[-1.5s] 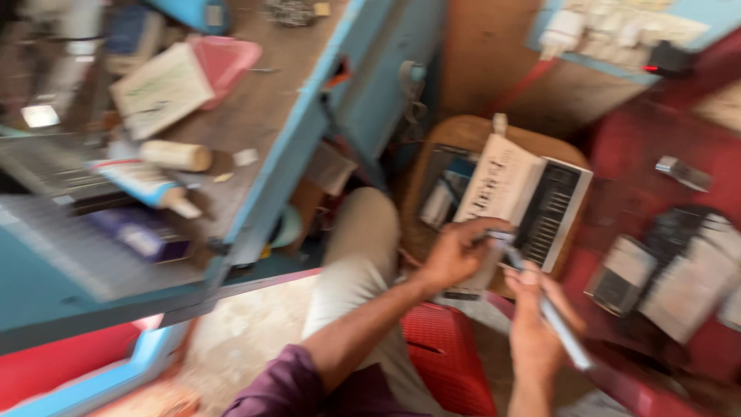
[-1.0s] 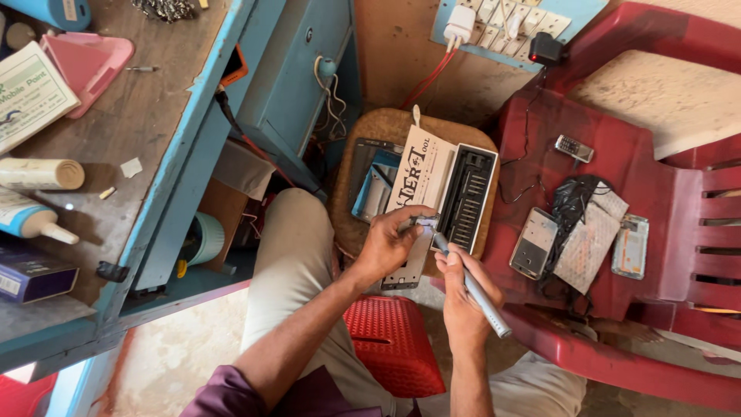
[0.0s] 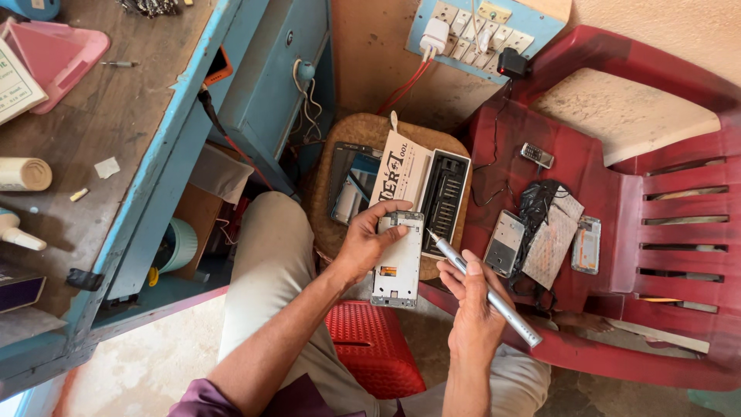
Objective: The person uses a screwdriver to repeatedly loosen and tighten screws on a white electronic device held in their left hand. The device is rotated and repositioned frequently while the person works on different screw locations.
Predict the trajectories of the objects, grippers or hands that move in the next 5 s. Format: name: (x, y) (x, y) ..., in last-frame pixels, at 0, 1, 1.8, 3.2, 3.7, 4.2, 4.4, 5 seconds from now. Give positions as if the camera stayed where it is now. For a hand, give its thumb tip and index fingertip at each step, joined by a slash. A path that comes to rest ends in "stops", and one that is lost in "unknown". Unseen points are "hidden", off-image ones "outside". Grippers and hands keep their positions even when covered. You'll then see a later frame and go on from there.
white opened smartphone frame: (398, 258) (399, 256) (398, 259) (408, 277) (409, 267) (409, 274) (405, 261) (406, 292)
silver electric pen screwdriver: (486, 291) (485, 292) (477, 290) (493, 288) (501, 289) (494, 284) (516, 291) (461, 265)
left hand: (407, 230)/(410, 208) (408, 229)/(413, 210) (406, 229)/(409, 206) (422, 251)/(424, 247) (422, 247)/(426, 238) (422, 251)/(424, 248) (413, 237)/(415, 237) (426, 258)/(430, 260)
right hand: (476, 267)/(467, 254) (474, 267)/(463, 254) (467, 264)/(458, 251) (485, 266)/(468, 262) (498, 268)/(479, 262) (491, 264)/(472, 260) (511, 270)/(491, 267) (435, 262)/(436, 254)

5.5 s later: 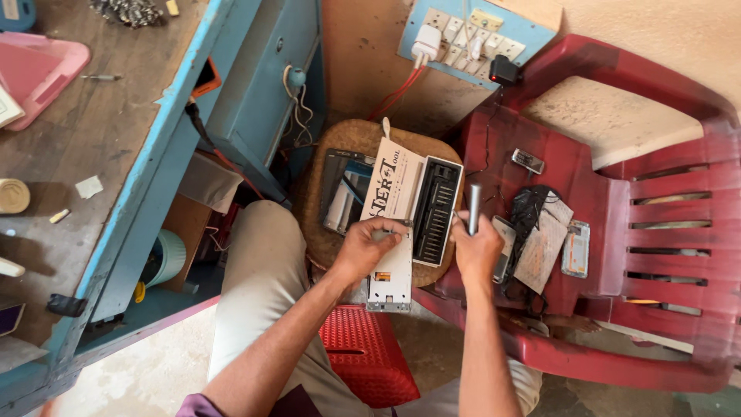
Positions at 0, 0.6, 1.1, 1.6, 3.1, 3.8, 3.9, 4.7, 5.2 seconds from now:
white opened smartphone frame: (391, 266) (389, 263) (389, 262) (388, 264) (401, 270) (403, 286) (403, 286) (399, 290) (396, 294)
silver electric pen screwdriver: (474, 213) (451, 204) (462, 199) (455, 195) (493, 271) (498, 274) (498, 274) (494, 274) (489, 272)
left hand: (400, 236)/(406, 234) (394, 232)/(402, 228) (392, 234)/(400, 229) (393, 234)/(400, 230) (406, 237)/(412, 239) (418, 255)/(421, 257) (419, 262)/(423, 258) (420, 266)/(423, 264) (421, 274)/(423, 271)
right hand: (455, 218)/(460, 215) (449, 211)/(452, 203) (456, 203)/(461, 202) (449, 206)/(453, 204) (510, 260)/(475, 251) (478, 256)/(474, 256) (478, 256)/(473, 256) (472, 256)/(467, 260) (461, 258)/(460, 261)

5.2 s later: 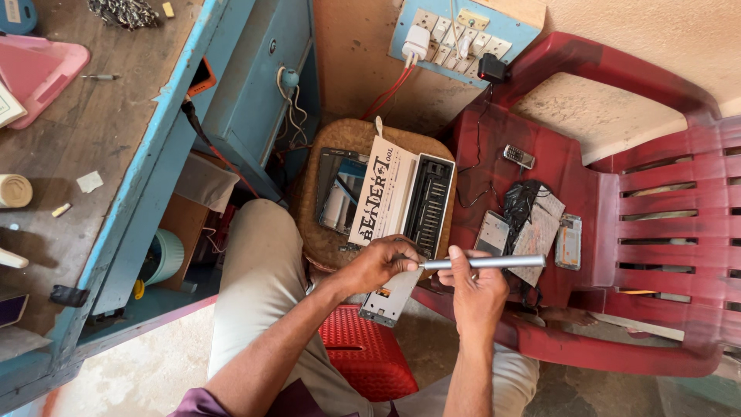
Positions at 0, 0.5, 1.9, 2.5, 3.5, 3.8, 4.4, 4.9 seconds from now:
white opened smartphone frame: (394, 288) (394, 289) (389, 282) (397, 266) (397, 266) (396, 265) stops
silver electric pen screwdriver: (483, 263) (486, 265) (477, 262) (481, 266) (470, 268) (468, 268) (462, 266) (456, 268)
left hand: (417, 268)/(419, 265) (417, 267)/(420, 262) (413, 262)/(420, 254) (406, 248)/(416, 223) (406, 245)/(412, 213) (406, 246)/(411, 212) (401, 245)/(408, 212) (399, 244)/(406, 211)
right hand: (455, 249)/(455, 253) (463, 248)/(461, 253) (458, 248)/(454, 252) (453, 253)/(460, 244) (445, 253)/(452, 245) (442, 253)/(449, 245) (435, 251)/(443, 244) (431, 252)/(440, 246)

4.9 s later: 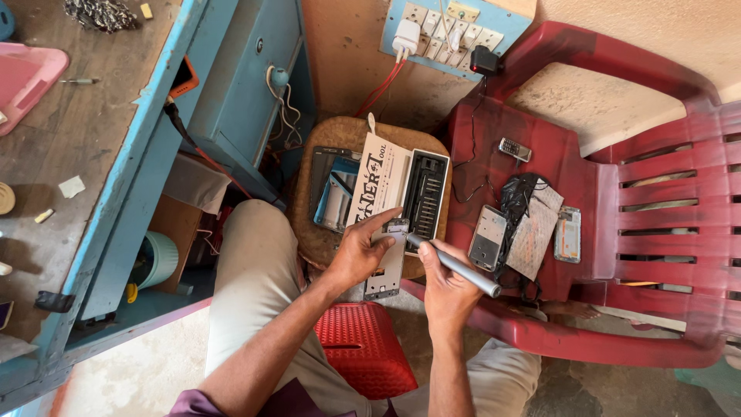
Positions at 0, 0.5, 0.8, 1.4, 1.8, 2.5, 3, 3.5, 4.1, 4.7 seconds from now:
white opened smartphone frame: (387, 258) (386, 259) (386, 259) (393, 259) (394, 264) (386, 280) (382, 283) (382, 279) (385, 290) (380, 279)
silver electric pen screwdriver: (452, 264) (448, 266) (448, 265) (501, 269) (495, 264) (477, 261) (476, 262) (502, 271) (462, 255) (452, 188)
left hand: (395, 241)/(401, 207) (394, 241)/(400, 208) (394, 240)/(400, 207) (398, 237)/(402, 206) (401, 240)/(408, 215) (406, 245)/(413, 240) (406, 247)/(410, 247) (398, 237)/(401, 234) (408, 251)/(414, 246) (394, 239)/(400, 235)
right hand: (426, 248)/(434, 242) (423, 248)/(432, 244) (423, 248)/(432, 244) (486, 252)/(483, 247) (485, 250)/(481, 249) (462, 247)/(456, 247) (462, 249)/(456, 249) (498, 251)/(485, 253) (436, 242)/(435, 239) (441, 198)/(444, 193)

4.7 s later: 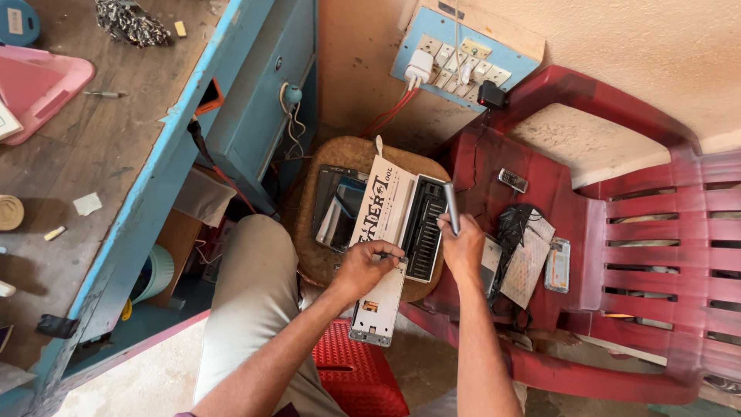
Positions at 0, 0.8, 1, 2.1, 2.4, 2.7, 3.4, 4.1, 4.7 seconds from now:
white opened smartphone frame: (380, 301) (377, 301) (377, 301) (388, 266) (393, 277) (389, 279) (396, 283) stops
silver electric pen screwdriver: (453, 212) (432, 217) (448, 210) (451, 260) (443, 293) (429, 291) (499, 325) (477, 322) (464, 315)
left hand: (396, 261)/(402, 257) (394, 261)/(399, 257) (394, 262)/(398, 257) (388, 256)/(389, 232) (395, 269)/(404, 261) (398, 271)/(402, 271) (406, 284)/(401, 283) (406, 285)/(404, 280) (407, 288)/(408, 285)
right hand: (441, 221)/(445, 217) (435, 227)/(436, 221) (443, 217)/(449, 216) (437, 248)/(433, 251) (427, 279)/(424, 277) (418, 285)/(420, 285) (505, 307)/(472, 299) (462, 308)/(462, 303) (461, 306)/(450, 296)

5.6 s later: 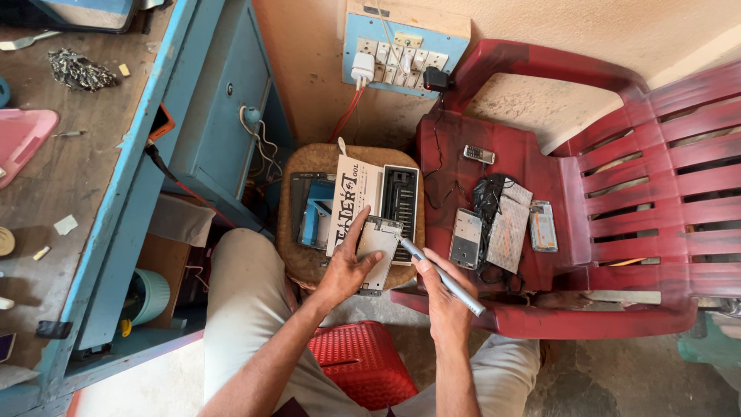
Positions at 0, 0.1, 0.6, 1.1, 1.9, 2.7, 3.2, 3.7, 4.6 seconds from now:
silver electric pen screwdriver: (441, 276) (441, 276) (435, 279) (431, 280) (429, 282) (426, 284) stops
left hand: (383, 256)/(367, 206) (382, 256)/(367, 208) (378, 256)/(373, 213) (375, 258)/(373, 217) (374, 259)/(375, 219) (375, 255)/(378, 245) (375, 243)/(382, 233) stops
right hand: (424, 263)/(426, 251) (423, 263)/(425, 250) (419, 262)/(419, 251) (419, 263)/(414, 255) (416, 263)/(412, 254) (412, 266)/(410, 254) (407, 267)/(406, 254) stops

